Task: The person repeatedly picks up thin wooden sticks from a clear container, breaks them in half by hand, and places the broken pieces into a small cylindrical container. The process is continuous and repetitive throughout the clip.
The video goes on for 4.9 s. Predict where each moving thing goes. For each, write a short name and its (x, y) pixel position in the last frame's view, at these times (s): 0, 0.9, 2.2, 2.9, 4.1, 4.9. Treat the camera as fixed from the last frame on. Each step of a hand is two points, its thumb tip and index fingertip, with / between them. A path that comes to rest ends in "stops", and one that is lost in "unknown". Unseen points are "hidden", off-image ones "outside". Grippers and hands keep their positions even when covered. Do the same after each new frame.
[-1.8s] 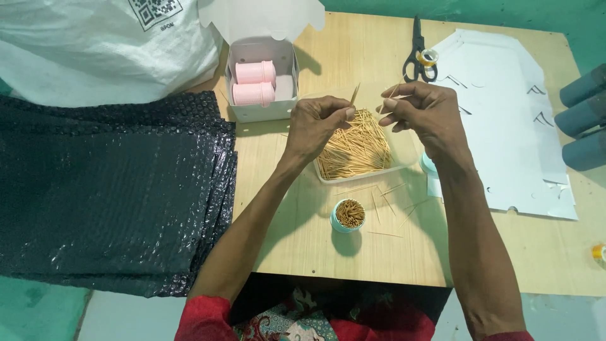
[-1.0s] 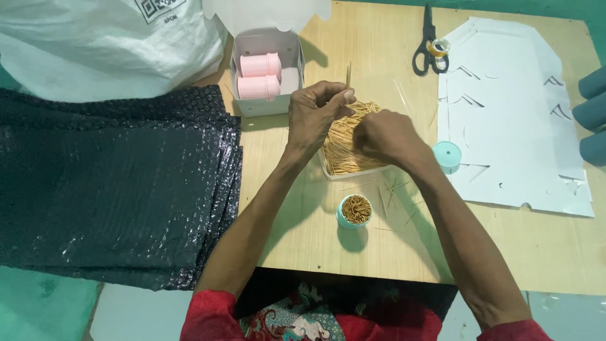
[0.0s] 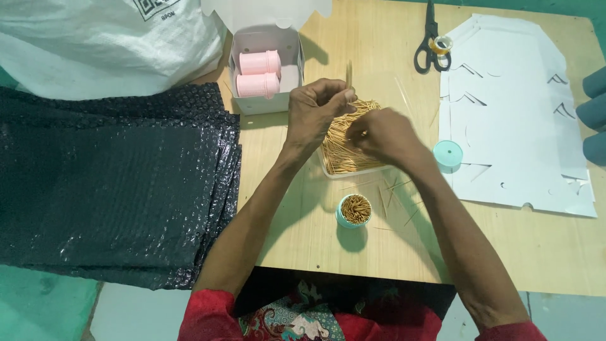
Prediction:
small bunch of thin wooden sticks: (348, 79) (346, 78) (376, 100) (383, 104) (350, 205) hidden
left hand: (357, 93)/(354, 89) (353, 90)/(348, 88) (374, 111)/(375, 102) (381, 117)/(387, 105) (364, 223)/(351, 189) (364, 221)/(349, 182)
right hand: (356, 138)/(352, 141) (349, 142)/(354, 141) (378, 103)/(379, 100) (385, 104)/(389, 88) (355, 210)/(349, 197) (357, 239)/(355, 200)

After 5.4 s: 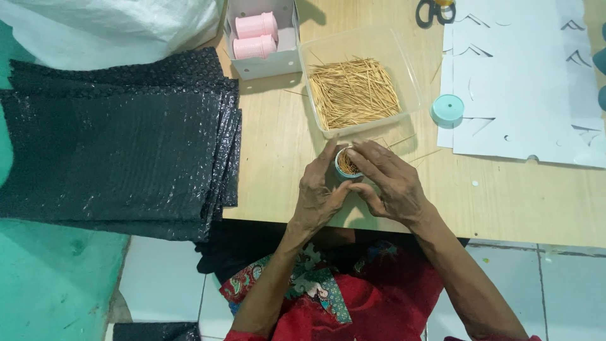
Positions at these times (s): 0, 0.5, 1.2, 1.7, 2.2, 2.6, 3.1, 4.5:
left hand: (357, 177)/(340, 137) (368, 193)/(335, 137) (352, 185)/(339, 142) (360, 188)/(355, 156) (356, 192)/(354, 160) (359, 192)/(355, 161) (362, 194)/(355, 161) (343, 110)/(369, 98)
right hand: (346, 187)/(344, 152) (338, 191)/(333, 156) (346, 180)/(342, 151) (345, 182)/(342, 154) (345, 186)/(342, 156) (345, 196)/(343, 158) (348, 200)/(343, 159) (381, 86)/(366, 97)

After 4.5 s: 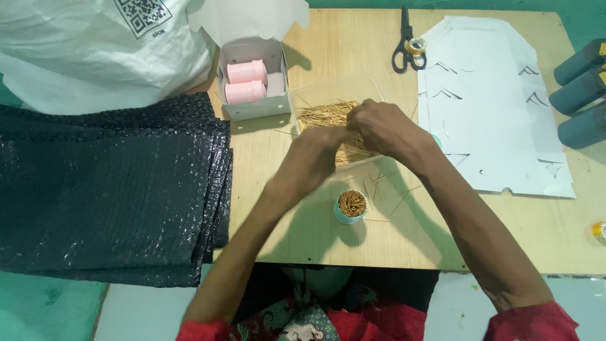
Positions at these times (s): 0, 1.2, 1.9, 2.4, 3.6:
small bunch of thin wooden sticks: hidden hidden (350, 98) (322, 92) (344, 100)
left hand: (333, 149)/(357, 138) (334, 121)/(341, 116) (347, 115)/(359, 102) (332, 102)/(328, 90) (342, 106)/(344, 97)
right hand: (366, 126)/(353, 135) (371, 113)/(363, 107) (361, 95)/(357, 93) (341, 136)/(340, 134) (348, 111)/(347, 105)

